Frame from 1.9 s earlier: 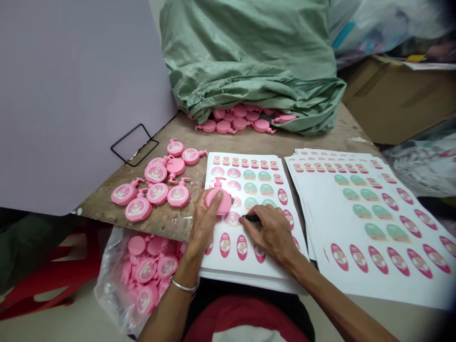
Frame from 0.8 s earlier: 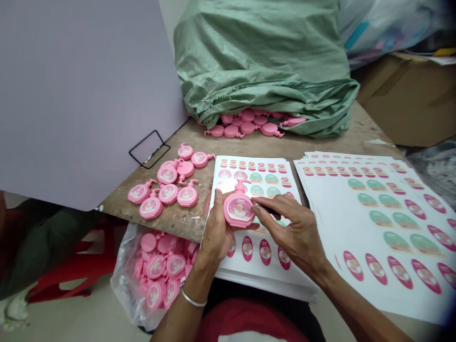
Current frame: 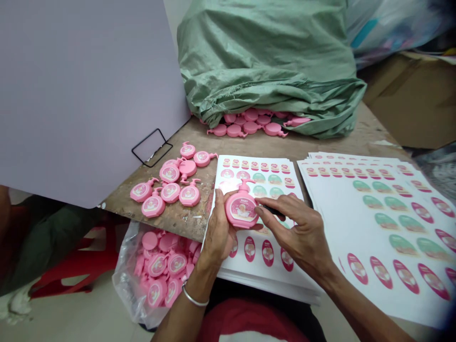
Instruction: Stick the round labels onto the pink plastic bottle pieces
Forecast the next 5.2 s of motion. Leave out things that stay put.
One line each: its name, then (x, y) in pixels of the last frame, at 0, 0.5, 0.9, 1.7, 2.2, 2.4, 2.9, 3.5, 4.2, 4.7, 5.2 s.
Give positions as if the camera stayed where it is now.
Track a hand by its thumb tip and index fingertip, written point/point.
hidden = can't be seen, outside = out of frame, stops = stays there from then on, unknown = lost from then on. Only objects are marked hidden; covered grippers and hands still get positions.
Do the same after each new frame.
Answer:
black tweezers: (274, 211) (288, 189) (292, 171) (263, 178) (246, 181) (245, 187) (237, 213) (239, 215) (260, 193) stops
pink plastic bottle piece: (242, 209) (243, 211) (238, 213) (205, 170) stops
pink plastic bottle piece: (250, 127) (250, 127) (250, 127) (250, 127) (230, 196) (213, 197) (225, 190) (225, 190) (229, 196) (234, 199) (234, 198)
round pink label: (243, 209) (243, 211) (238, 214) (216, 183) (206, 170) stops
round pink label: hidden hidden hidden (221, 217) (221, 217) (221, 217) (221, 217) (222, 217) (232, 195) stops
left hand: (221, 187)/(244, 187) (254, 210)/(249, 194) (251, 221)/(246, 201) (179, 181)/(177, 176) (227, 180)/(232, 181) (222, 189)/(224, 185) (228, 184)/(227, 181) (228, 184)/(227, 181) (213, 176)/(232, 180) (213, 179)/(236, 181) (213, 178)/(236, 179)
right hand: (259, 209)/(255, 202) (265, 199)/(271, 177) (267, 175)/(277, 161) (254, 126)/(256, 122) (249, 177)/(241, 176) (239, 194)/(234, 185) (235, 211)/(236, 215) (234, 213)/(237, 216) (245, 191)/(242, 187) (245, 196)/(243, 191) (245, 196)/(244, 190)

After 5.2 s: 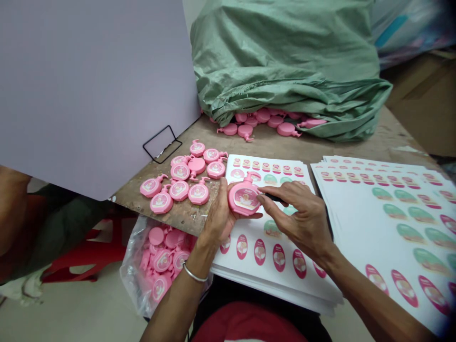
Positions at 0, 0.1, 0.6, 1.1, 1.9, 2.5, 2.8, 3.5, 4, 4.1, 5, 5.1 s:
black tweezers: (275, 198) (275, 198) (276, 198) (276, 198) (280, 198) (281, 197) (283, 196) (283, 188) (311, 177) (315, 176) (295, 138) (294, 135)
pink plastic bottle piece: (244, 199) (244, 199) (244, 198) (246, 198) (248, 199) (248, 198) (251, 196) (250, 201) (254, 211) (252, 211) (205, 166) (205, 166)
round pink label: (246, 199) (246, 199) (246, 198) (247, 197) (250, 199) (250, 198) (252, 196) (251, 200) (255, 211) (253, 210) hidden hidden
right hand: (260, 197)/(258, 190) (260, 197)/(258, 191) (262, 197)/(260, 191) (262, 196)/(260, 191) (263, 197)/(263, 193) (265, 196)/(265, 192) (267, 193)/(267, 189) (282, 188)/(281, 178) (284, 176)/(293, 166) (296, 172)/(299, 166) (289, 134)/(293, 131) (293, 138)/(292, 133)

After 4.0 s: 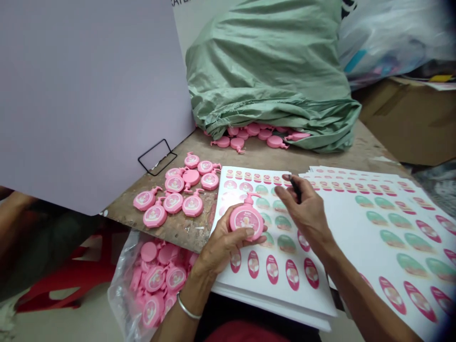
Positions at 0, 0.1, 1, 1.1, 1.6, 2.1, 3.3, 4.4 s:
black tweezers: (296, 188) (299, 187) (282, 151) (281, 148) (261, 202) (246, 192) (262, 214) (268, 213)
pink plastic bottle piece: (246, 222) (244, 222) (198, 179) stops
pink plastic bottle piece: (275, 142) (275, 142) (272, 141) (270, 144) (241, 219) (226, 209) (225, 208) (242, 218)
left hand: (256, 231)/(249, 207) (253, 232)/(247, 205) (202, 187)/(200, 183) (209, 186)/(208, 184) (246, 209)/(250, 207) (239, 217)/(231, 189) (234, 202)/(228, 195) (226, 195)/(246, 195)
right hand: (271, 188)/(279, 178) (282, 184)/(285, 178) (277, 148)/(280, 144) (280, 151)/(279, 146) (262, 208)/(249, 196) (229, 190)/(233, 188) (254, 212)/(259, 216) (256, 212)/(250, 207)

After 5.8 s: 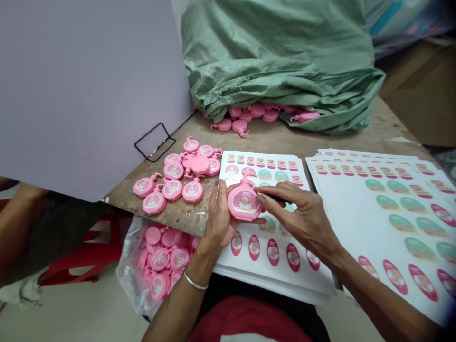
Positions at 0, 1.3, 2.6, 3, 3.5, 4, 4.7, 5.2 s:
black tweezers: (274, 198) (277, 198) (286, 164) (244, 135) (282, 158) (300, 184) (265, 182) (264, 183)
pink plastic bottle piece: (244, 202) (245, 202) (220, 204) (183, 173) stops
pink plastic bottle piece: (239, 125) (239, 125) (239, 125) (240, 120) (262, 178) (232, 209) (235, 190) (236, 191)
round pink label: (245, 201) (246, 201) (220, 204) (183, 173) stops
left hand: (225, 179)/(248, 179) (227, 178)/(249, 179) (226, 194)/(226, 192) (187, 170)/(175, 160) (258, 187)/(247, 169) (238, 195)/(238, 195) (241, 179)/(240, 179) (242, 182)/(243, 181)
right hand: (259, 197)/(252, 191) (260, 197)/(255, 190) (264, 170)/(272, 156) (239, 134)/(242, 131) (278, 166)/(270, 173) (294, 180)/(292, 193) (262, 181)/(261, 184) (254, 182)/(261, 184)

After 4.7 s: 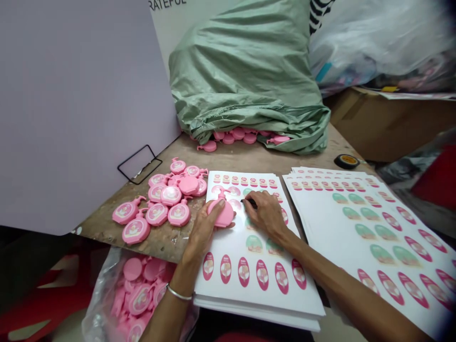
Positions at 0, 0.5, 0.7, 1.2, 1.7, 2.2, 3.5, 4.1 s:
black tweezers: (249, 201) (249, 202) (261, 195) (261, 218) (260, 221) (259, 220) (244, 195) (228, 191)
pink plastic bottle piece: (221, 213) (223, 214) (220, 212) (230, 224) (230, 225) (230, 223) (229, 240) (166, 222)
round pink label: (235, 204) (234, 206) (238, 197) (232, 219) (231, 221) (231, 219) (233, 234) (174, 220)
left hand: (226, 201)/(226, 200) (228, 203)/(229, 202) (223, 201)/(225, 201) (211, 200)/(231, 199) (210, 200)/(232, 199) (209, 199)/(232, 200) (245, 244)/(239, 222) (181, 226)/(176, 219)
right hand: (247, 200)/(246, 204) (240, 202)/(246, 204) (246, 197)/(250, 200) (243, 214)/(237, 208) (243, 216)/(237, 209) (243, 215)/(237, 208) (230, 212)/(241, 178) (237, 188)/(234, 183)

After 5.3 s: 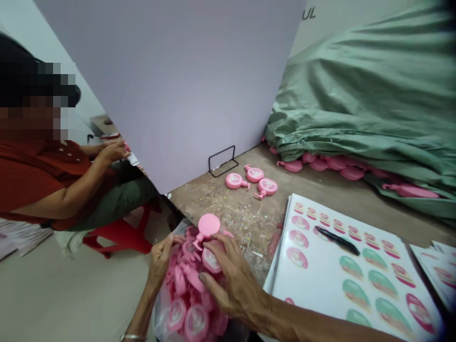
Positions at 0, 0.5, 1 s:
pink plastic bottle piece: (267, 186) (252, 187) hidden
left hand: (173, 235)/(182, 245) (236, 169)/(242, 171) (180, 234)/(193, 236)
right hand: (208, 266)/(206, 238) (244, 183)/(245, 173) (200, 261)/(195, 241)

